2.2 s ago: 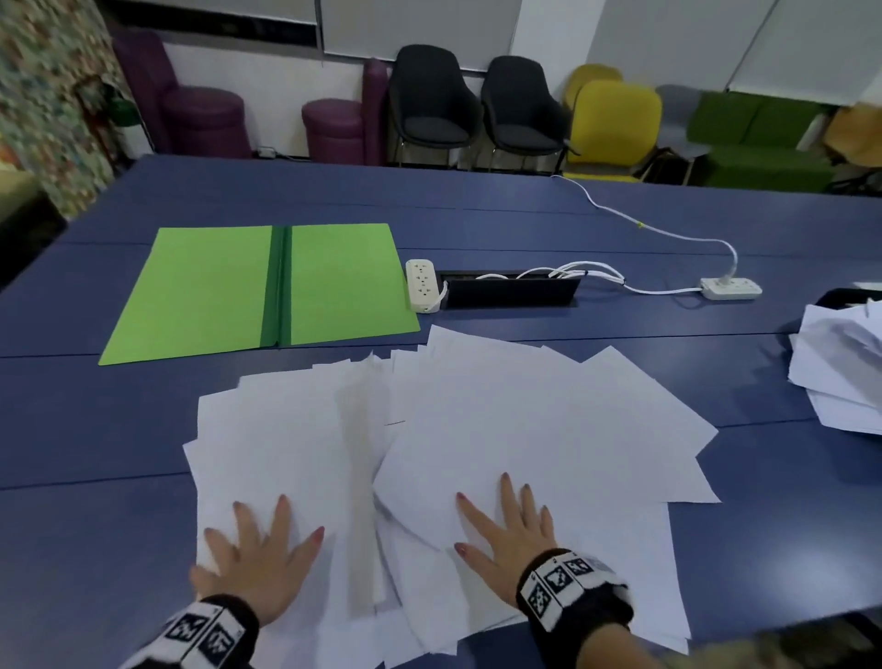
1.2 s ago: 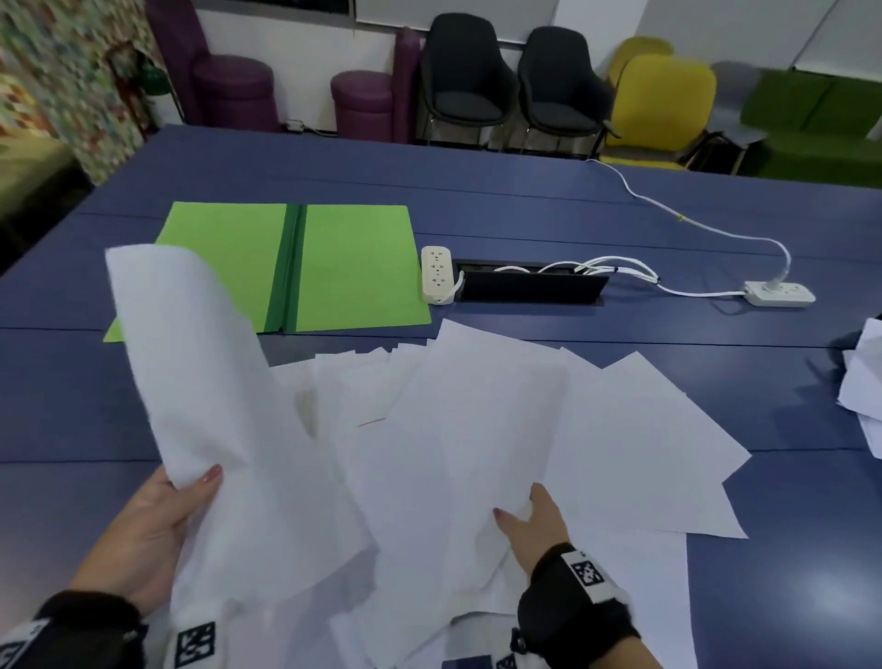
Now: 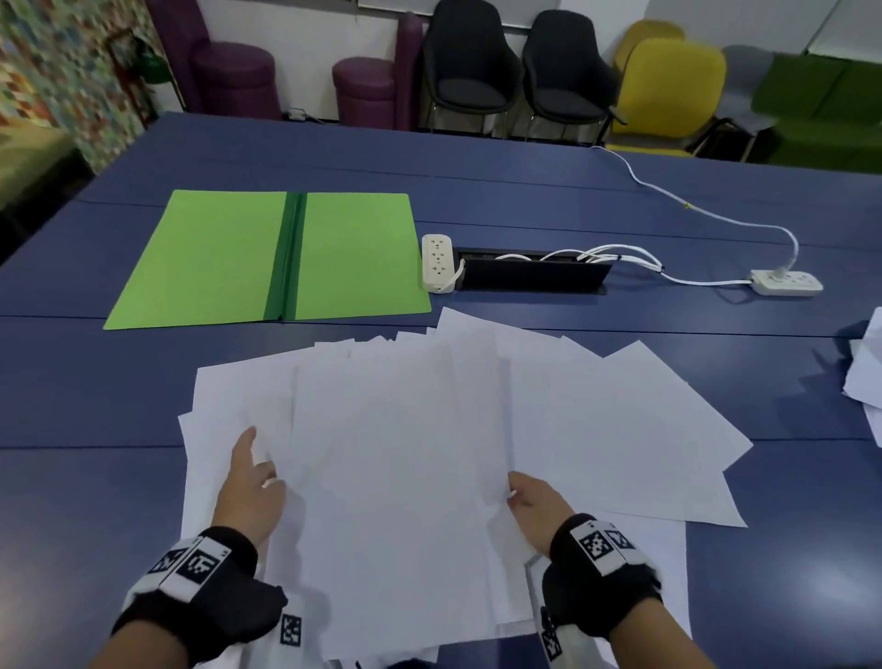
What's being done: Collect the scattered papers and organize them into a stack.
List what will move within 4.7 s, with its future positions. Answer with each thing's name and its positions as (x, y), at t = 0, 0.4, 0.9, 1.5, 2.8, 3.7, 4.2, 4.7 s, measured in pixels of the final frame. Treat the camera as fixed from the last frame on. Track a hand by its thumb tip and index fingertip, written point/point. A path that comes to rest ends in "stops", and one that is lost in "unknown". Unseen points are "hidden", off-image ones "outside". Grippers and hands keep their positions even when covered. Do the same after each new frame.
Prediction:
bunch of white paper sheets: (400, 490) (406, 491) (391, 477) (385, 479) (409, 473) (406, 468) (411, 480) (413, 475)
left hand: (274, 483)/(258, 428) (322, 460)/(331, 425) (335, 472)/(329, 461) (310, 475)/(309, 459) (344, 461)/(340, 439) (362, 476)/(359, 454) (351, 482)/(337, 468) (341, 482)/(335, 466)
right hand: (512, 500)/(494, 504) (460, 476)/(463, 451) (445, 473)/(447, 445) (518, 467)/(563, 435) (454, 467)/(464, 455) (458, 434)/(471, 426) (592, 469)/(647, 473) (582, 476)/(599, 457)

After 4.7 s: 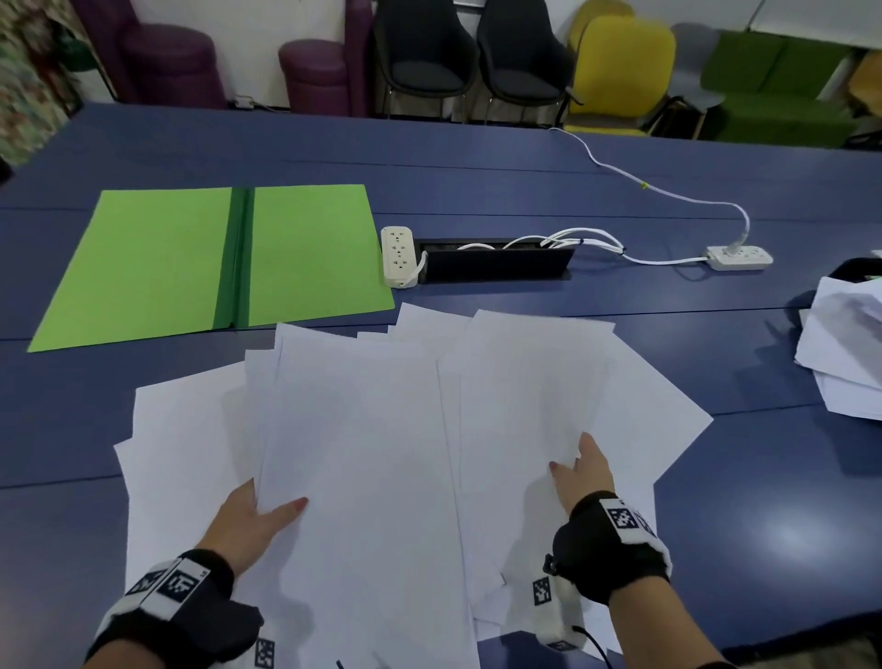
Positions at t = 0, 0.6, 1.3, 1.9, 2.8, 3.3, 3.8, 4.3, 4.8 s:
bunch of white paper sheets: (383, 483) (389, 474) (393, 470) (410, 483) (392, 488) (381, 487) (386, 465) (404, 460) (361, 471)
left hand: (307, 497)/(300, 481) (313, 488)/(309, 479) (329, 488)/(331, 469) (352, 469)/(285, 393) (228, 484)/(195, 466) (159, 410)/(177, 375) (208, 313)/(242, 282) (319, 404)/(330, 400) (303, 484)/(306, 457)
right hand: (556, 466)/(571, 445) (601, 421)/(602, 404) (556, 426)/(569, 436) (476, 447)/(480, 440) (462, 490)/(467, 475) (459, 490)/(470, 478) (464, 489)/(471, 479) (464, 479)/(459, 483) (441, 436)/(442, 431)

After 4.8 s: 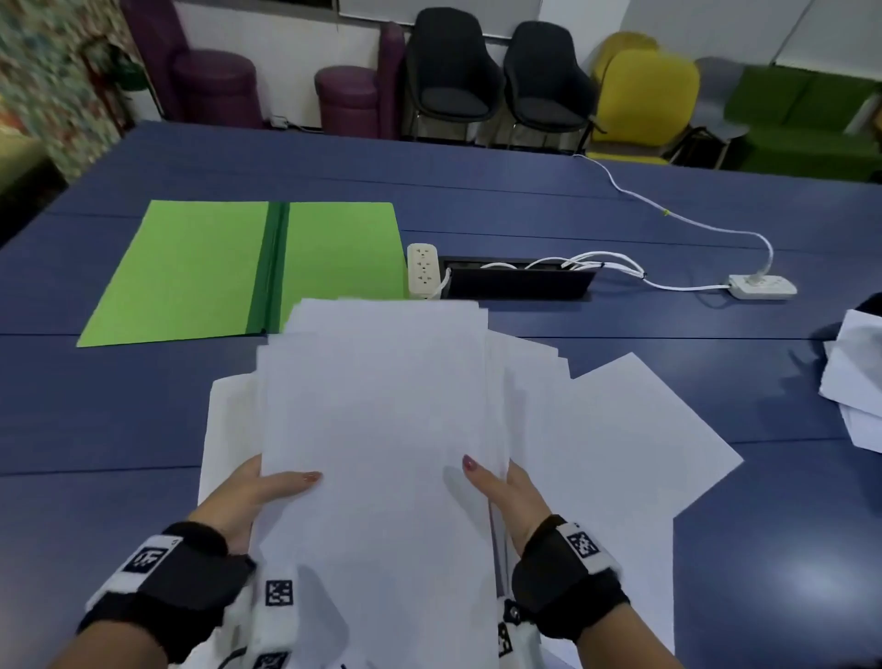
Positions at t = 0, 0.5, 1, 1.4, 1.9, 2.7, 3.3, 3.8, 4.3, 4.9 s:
bunch of white paper sheets: (383, 476) (398, 485) (393, 490) (385, 491) (386, 489) (382, 472) (392, 501) (392, 499) (383, 497) (372, 481)
left hand: (329, 483)/(330, 459) (321, 478)/(325, 463) (327, 460)/(333, 456) (347, 487)/(340, 479) (333, 479)/(333, 462) (331, 504)/(341, 475) (308, 493)/(304, 482) (308, 494)/(301, 484) (297, 501)/(295, 482) (264, 475)/(265, 452)
right hand: (461, 445)/(461, 441) (506, 469)/(519, 449) (457, 489)/(457, 473) (443, 496)/(448, 485) (478, 483)/(489, 484) (478, 468)/(475, 457) (592, 488)/(654, 498) (580, 473)/(676, 483) (621, 458)/(634, 434) (626, 454)/(618, 451)

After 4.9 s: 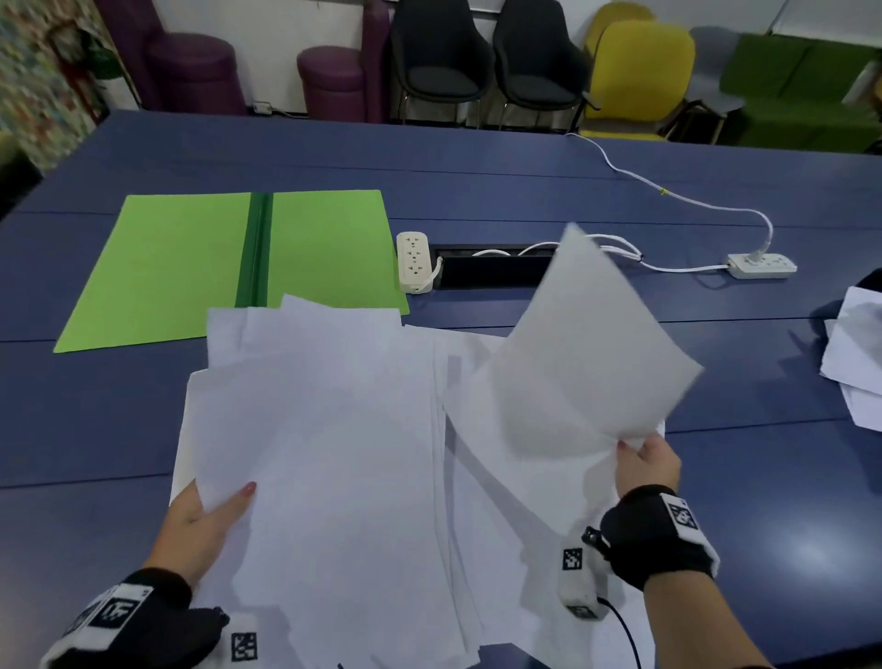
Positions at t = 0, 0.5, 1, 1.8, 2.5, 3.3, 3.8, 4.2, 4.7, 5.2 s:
bunch of white paper sheets: (365, 483) (378, 484) (383, 479) (416, 498) (436, 480) (403, 502) (400, 496) (410, 495) (401, 488) (399, 497)
left hand: (253, 482)/(253, 457) (268, 486)/(265, 480) (277, 482)/(277, 466) (343, 460)/(340, 444) (302, 473)/(256, 471) (341, 509)/(331, 471) (317, 502)/(317, 465) (312, 506)/(311, 469) (312, 511)/(314, 474) (300, 445)/(329, 456)
right hand: (626, 444)/(617, 442) (540, 465)/(580, 454) (509, 465)/(511, 436) (465, 480)/(477, 463) (524, 510)/(513, 470) (486, 486)/(490, 468) (547, 485)/(560, 485) (586, 446)/(592, 428) (609, 344)/(601, 325) (472, 449)/(485, 424)

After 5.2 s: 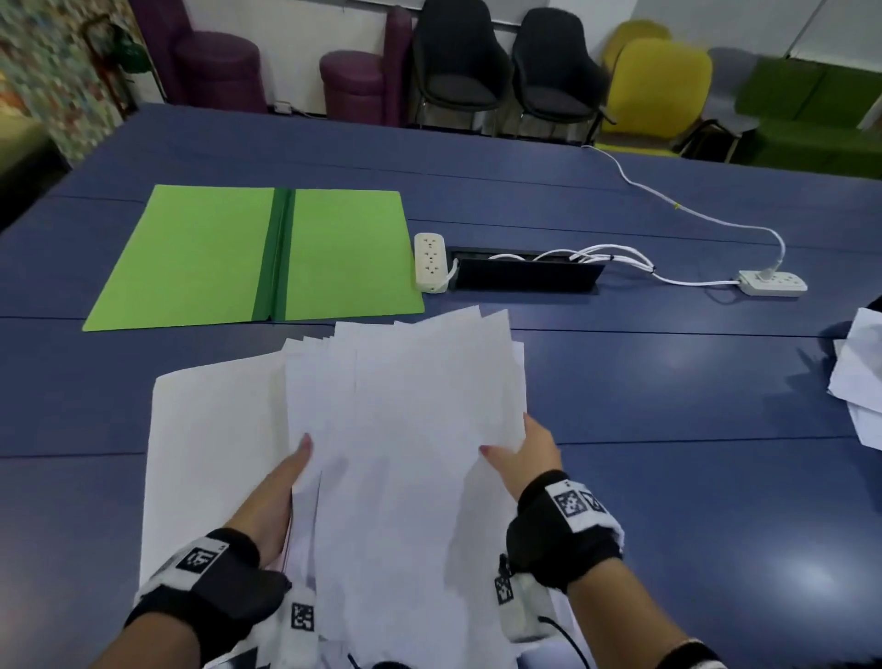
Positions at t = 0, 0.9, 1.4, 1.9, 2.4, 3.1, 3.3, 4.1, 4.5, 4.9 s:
bunch of white paper sheets: (411, 486) (437, 475) (432, 477) (432, 481) (418, 410) (422, 444) (398, 451) (377, 451) (380, 450) (404, 436)
left hand: (320, 428)/(344, 443) (300, 452)/(298, 440) (256, 457)/(229, 455) (276, 445)/(272, 445) (349, 346)/(352, 327) (361, 471)/(354, 434) (345, 467)/(342, 442) (323, 484)/(330, 448) (324, 487)/(333, 447) (331, 481)/(337, 445)
right hand: (483, 443)/(496, 420) (495, 459)/(506, 440) (494, 462)/(504, 445) (494, 467)/(504, 453) (499, 469)/(504, 455) (500, 459)/(493, 453) (485, 420)/(478, 427) (497, 443)/(501, 444) (499, 451)/(485, 438) (514, 437)/(515, 417)

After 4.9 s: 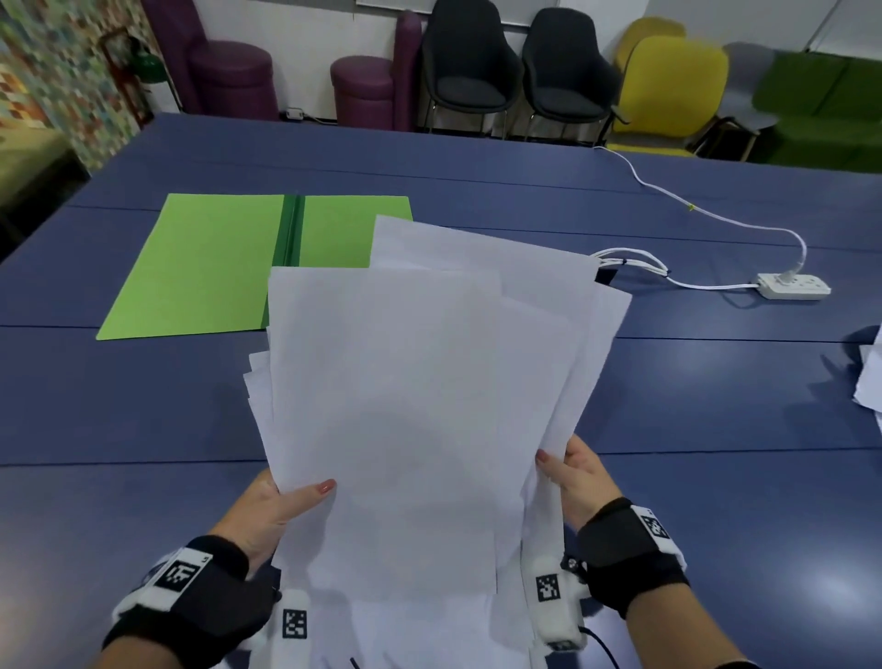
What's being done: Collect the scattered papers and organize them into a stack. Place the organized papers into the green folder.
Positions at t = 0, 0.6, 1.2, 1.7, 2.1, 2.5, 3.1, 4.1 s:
bunch of white paper sheets: (411, 448) (425, 441) (442, 356) (437, 337) (436, 366) (445, 332) (432, 369) (429, 412)
left hand: (335, 496)/(343, 456) (353, 419)/(349, 383) (364, 420)/(352, 354) (349, 364)/(335, 331) (367, 409)/(351, 354) (365, 362)/(340, 318) (342, 407)/(318, 321) (342, 378)/(304, 250)
right hand: (523, 449)/(524, 428) (498, 454)/(497, 424) (522, 401)/(545, 364) (515, 390)/(526, 363) (513, 397)/(555, 331) (544, 375)/(617, 310) (519, 399)/(574, 331) (541, 369)/(582, 276)

